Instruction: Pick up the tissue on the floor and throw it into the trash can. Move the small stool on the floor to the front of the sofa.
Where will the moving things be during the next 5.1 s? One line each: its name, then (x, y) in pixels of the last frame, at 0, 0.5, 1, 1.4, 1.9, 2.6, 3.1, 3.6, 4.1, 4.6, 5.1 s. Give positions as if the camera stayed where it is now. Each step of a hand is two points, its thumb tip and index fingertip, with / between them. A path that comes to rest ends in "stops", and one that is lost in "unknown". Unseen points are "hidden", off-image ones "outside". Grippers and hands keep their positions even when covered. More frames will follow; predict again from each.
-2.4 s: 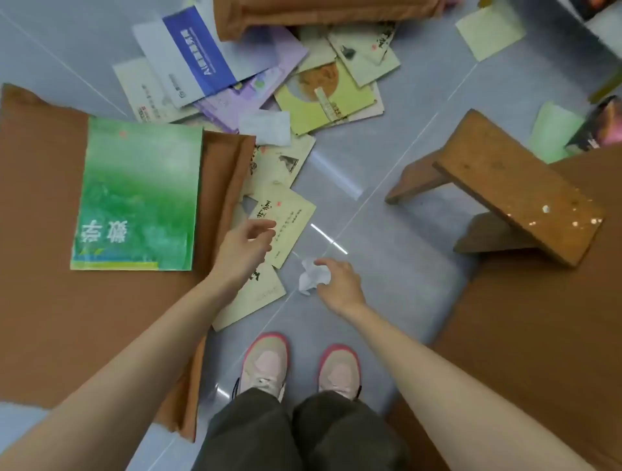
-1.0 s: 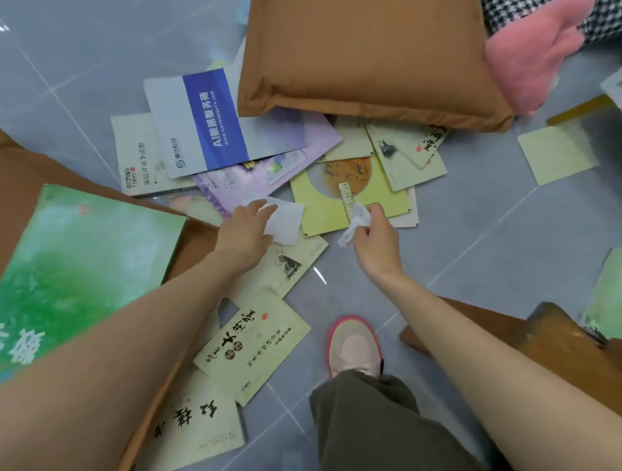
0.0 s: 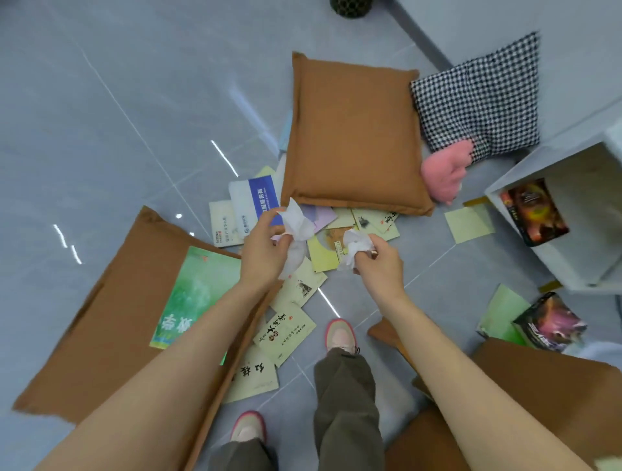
crumpled white tissue: (356, 245) (410, 121) outside outside outside outside outside outside outside hidden hidden
flat white tissue: (295, 231) (308, 114) outside outside outside outside outside outside outside outside hidden
left hand: (286, 234)/(288, 213) (317, 67)/(332, 65) outside outside outside outside outside outside outside outside outside
right hand: (363, 257)/(353, 253) (422, 135)/(426, 131) outside outside outside outside outside outside outside outside outside

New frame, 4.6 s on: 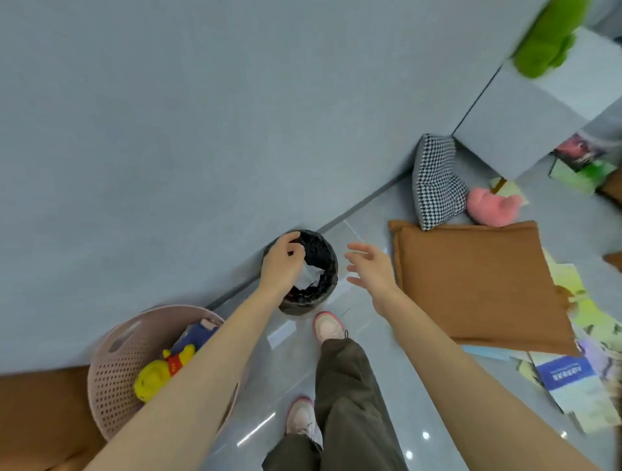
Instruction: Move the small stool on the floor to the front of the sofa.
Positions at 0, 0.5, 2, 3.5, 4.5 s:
left hand: (299, 245)/(300, 232) (532, 272)/(526, 246) outside outside outside
right hand: (350, 255)/(347, 247) outside/(621, 309) outside outside outside

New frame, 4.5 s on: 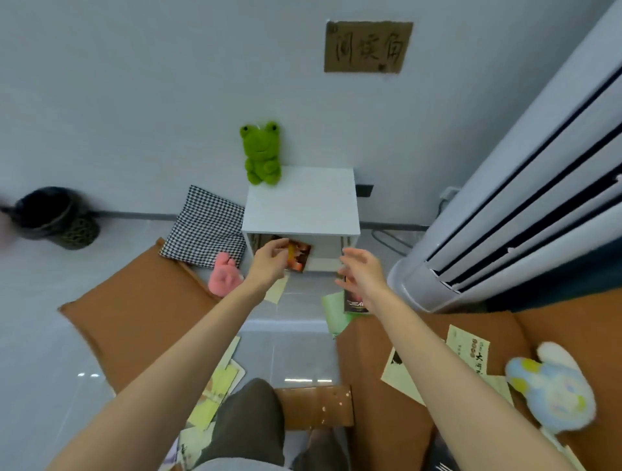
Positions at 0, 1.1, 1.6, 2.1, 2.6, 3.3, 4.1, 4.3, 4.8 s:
small white cabinet: (301, 212) (301, 212) (306, 208) (304, 205) (297, 206) (291, 202) (293, 203) (296, 217) (296, 217)
left hand: (284, 251)/(287, 240) (255, 210)/(260, 210) (259, 221)/(267, 228) (253, 224)/(253, 224) (244, 223)/(241, 229) (262, 232)/(256, 221) (260, 238)/(268, 216) (263, 240)/(264, 229) (246, 282)/(255, 268)
right hand: (344, 260)/(342, 252) (296, 208)/(297, 213) (303, 227)/(301, 233) (302, 228)/(298, 229) (294, 227)/(292, 230) (294, 227)/(297, 224) (304, 237)/(299, 222) (297, 240)/(297, 230) (291, 301)/(296, 290)

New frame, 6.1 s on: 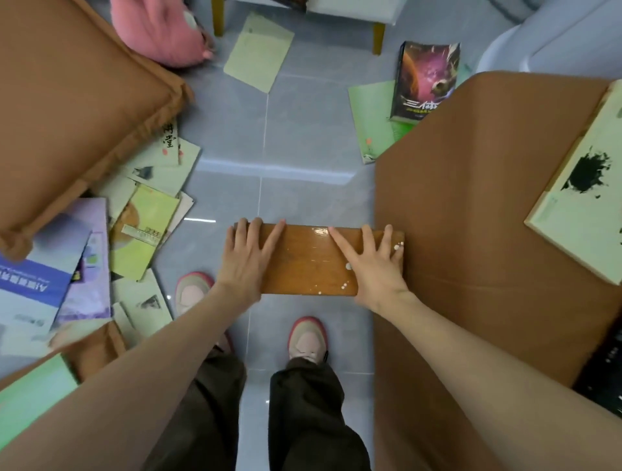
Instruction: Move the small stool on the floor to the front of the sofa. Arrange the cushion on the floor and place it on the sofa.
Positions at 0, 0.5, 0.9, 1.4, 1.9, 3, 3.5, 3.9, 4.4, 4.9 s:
small wooden stool: (316, 260) (291, 257) (261, 257) (261, 257) (261, 257) hidden hidden hidden hidden hidden
pink plush toy: (160, 29) (160, 29) (160, 29) (160, 29) (160, 29) (160, 29) (169, 33) (271, 61) (284, 75) (284, 75)
brown square cushion: (68, 107) (68, 107) (68, 107) (68, 107) (68, 107) (68, 107) (68, 107) (68, 107) (22, 116) (57, 85)
left hand: (263, 288)/(279, 215) (254, 272)/(252, 213) (79, 115)/(56, 43) unknown
right hand: (357, 281)/(335, 223) (333, 277)/(313, 222) (253, 181)/(251, 90) unknown

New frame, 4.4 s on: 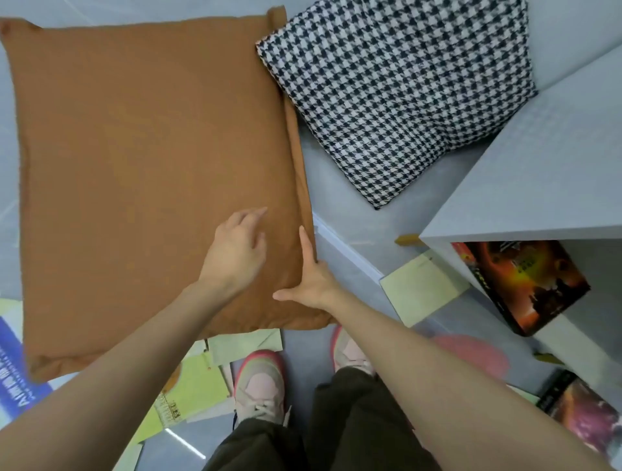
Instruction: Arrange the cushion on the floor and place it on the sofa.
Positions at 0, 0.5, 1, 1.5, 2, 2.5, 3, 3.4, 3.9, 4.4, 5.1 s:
brown square cushion: (160, 185) (213, 178) (206, 194) stops
houndstooth cushion: (403, 87) (403, 87) (403, 87) (409, 39) (397, 63) (394, 80) (400, 75) (399, 67) (396, 82) (414, 37) outside
left hand: (258, 233)/(263, 207) (277, 197)/(282, 159) outside outside outside outside outside outside outside outside unknown
right hand: (269, 296)/(301, 224) (378, 193)/(372, 148) (529, 25)/outside outside (483, 3)/outside (492, 16)/(499, 0) outside/(563, 8) outside (521, 12)/outside outside unknown

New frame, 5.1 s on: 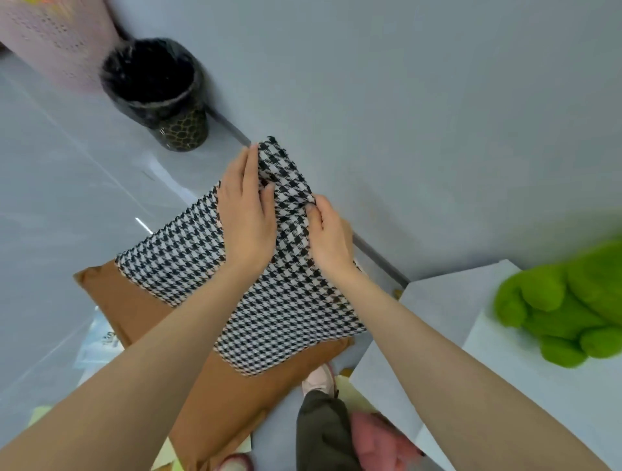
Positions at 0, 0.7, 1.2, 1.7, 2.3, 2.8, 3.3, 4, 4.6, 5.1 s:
brown square cushion: (209, 364) (209, 364) (209, 364) (209, 364) (209, 364) (209, 364) (209, 364) (121, 392) (226, 297) (231, 301)
houndstooth cushion: (255, 267) (238, 290) (238, 290) (238, 290) (238, 290) (236, 302) (217, 311) (218, 313) (279, 246) (278, 257)
left hand: (268, 180)/(250, 143) (344, 328)/(344, 298) (404, 403)/(404, 395) (385, 390)/(397, 386) (289, 346)/(294, 334) (211, 337)/(179, 339) (178, 351)/(142, 349) (179, 389)/(157, 394) (262, 310)/(256, 312) (258, 318)/(244, 313)
right hand: (309, 203)/(300, 211) (398, 334)/(391, 308) (447, 407)/(457, 376) (448, 383)/(456, 355) (351, 342)/(346, 321) (277, 308)/(291, 287) (227, 329)/(219, 304) (158, 366)/(131, 374) (237, 295)/(229, 292) (271, 289)/(245, 280)

